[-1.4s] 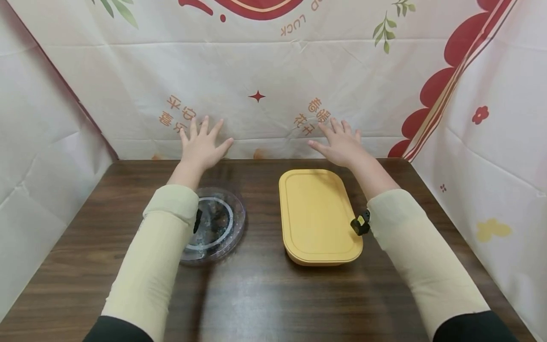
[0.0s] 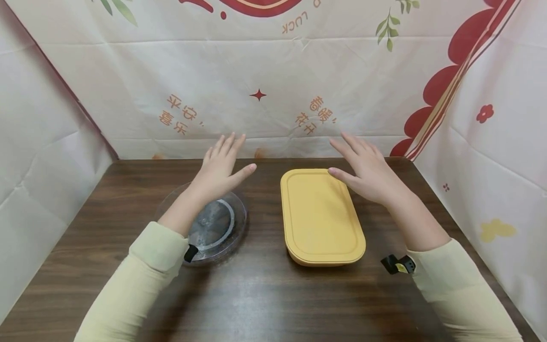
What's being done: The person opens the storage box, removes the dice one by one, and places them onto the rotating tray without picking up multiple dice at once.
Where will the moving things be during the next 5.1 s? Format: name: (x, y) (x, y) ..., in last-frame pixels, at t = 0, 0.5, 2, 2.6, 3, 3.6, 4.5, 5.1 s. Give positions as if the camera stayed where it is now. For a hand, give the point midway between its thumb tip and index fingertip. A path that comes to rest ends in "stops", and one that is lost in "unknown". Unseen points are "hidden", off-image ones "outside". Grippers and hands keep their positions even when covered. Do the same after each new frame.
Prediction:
left hand: (259, 150) (270, 165) (292, 220) (290, 228) (295, 228) (295, 226) unknown
right hand: (339, 155) (349, 179) (342, 236) (341, 253) (342, 256) stops

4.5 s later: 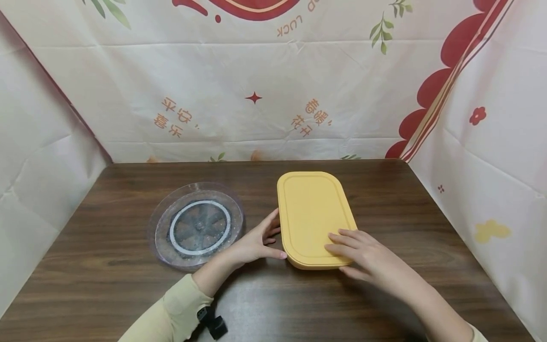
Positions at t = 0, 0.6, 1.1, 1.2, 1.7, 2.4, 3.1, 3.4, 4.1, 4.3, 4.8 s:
yellow plastic box lid: (317, 217) (317, 216) (317, 216) (317, 216) (317, 216) (317, 216) (321, 210) (323, 208) (329, 202) (332, 199) (344, 191)
right hand: (341, 259) (340, 260) (341, 261) (342, 261) (341, 261) (341, 260) (346, 251) (350, 249) (361, 242) (365, 240) (382, 228)

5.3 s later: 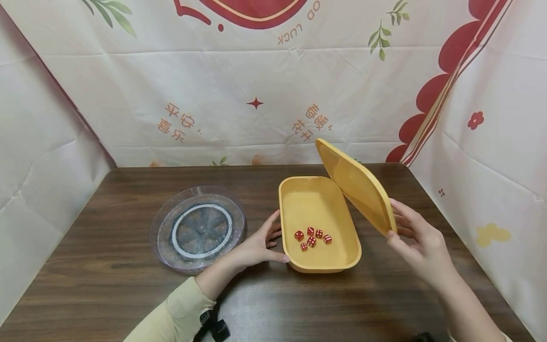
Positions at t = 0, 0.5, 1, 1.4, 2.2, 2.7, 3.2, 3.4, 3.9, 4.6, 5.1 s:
yellow plastic box lid: (357, 186) (369, 181) (379, 178) (383, 186) (387, 189) (390, 191) (389, 194) (389, 196) (386, 202) (384, 205) (382, 206)
right hand: (399, 216) (415, 208) (430, 201) (439, 194) (444, 192) (447, 196) (446, 200) (447, 202) (442, 210) (430, 222) (426, 225)

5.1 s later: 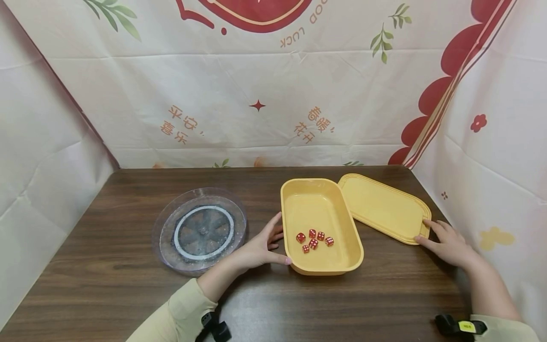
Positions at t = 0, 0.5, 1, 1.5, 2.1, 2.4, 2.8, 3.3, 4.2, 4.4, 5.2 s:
right hand: (429, 228) (429, 227) (430, 227) (428, 219) (418, 213) (414, 213) (398, 215) (370, 217) (337, 227) (330, 230) (322, 241)

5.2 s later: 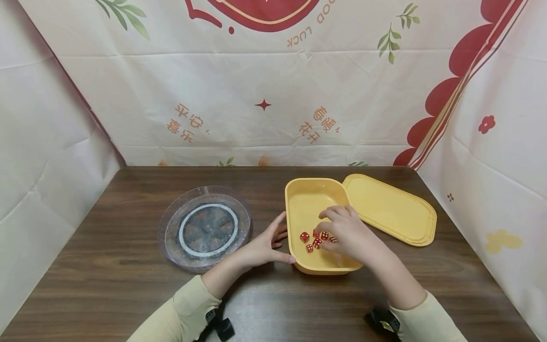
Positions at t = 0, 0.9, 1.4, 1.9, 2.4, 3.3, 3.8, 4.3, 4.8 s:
red die with white pips: (317, 243) (317, 242) (318, 242) (318, 243) (318, 242) (316, 234) (313, 228) (310, 225) (303, 218)
right hand: (326, 241) (324, 245) (324, 246) (325, 246) (324, 243) (324, 235) (321, 229) (318, 226) (311, 219)

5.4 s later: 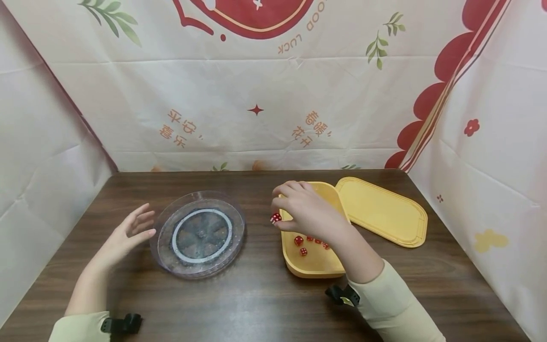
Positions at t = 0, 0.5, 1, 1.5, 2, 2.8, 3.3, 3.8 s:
red die with white pips: (276, 219) (266, 216) (256, 212) (242, 219) (234, 222) (222, 232) (219, 233) (217, 244)
left hand: (159, 216) (158, 224) (161, 231) stops
right hand: (284, 220) (274, 218) (265, 213) (251, 220) (242, 225) (230, 234) (226, 235) (224, 236)

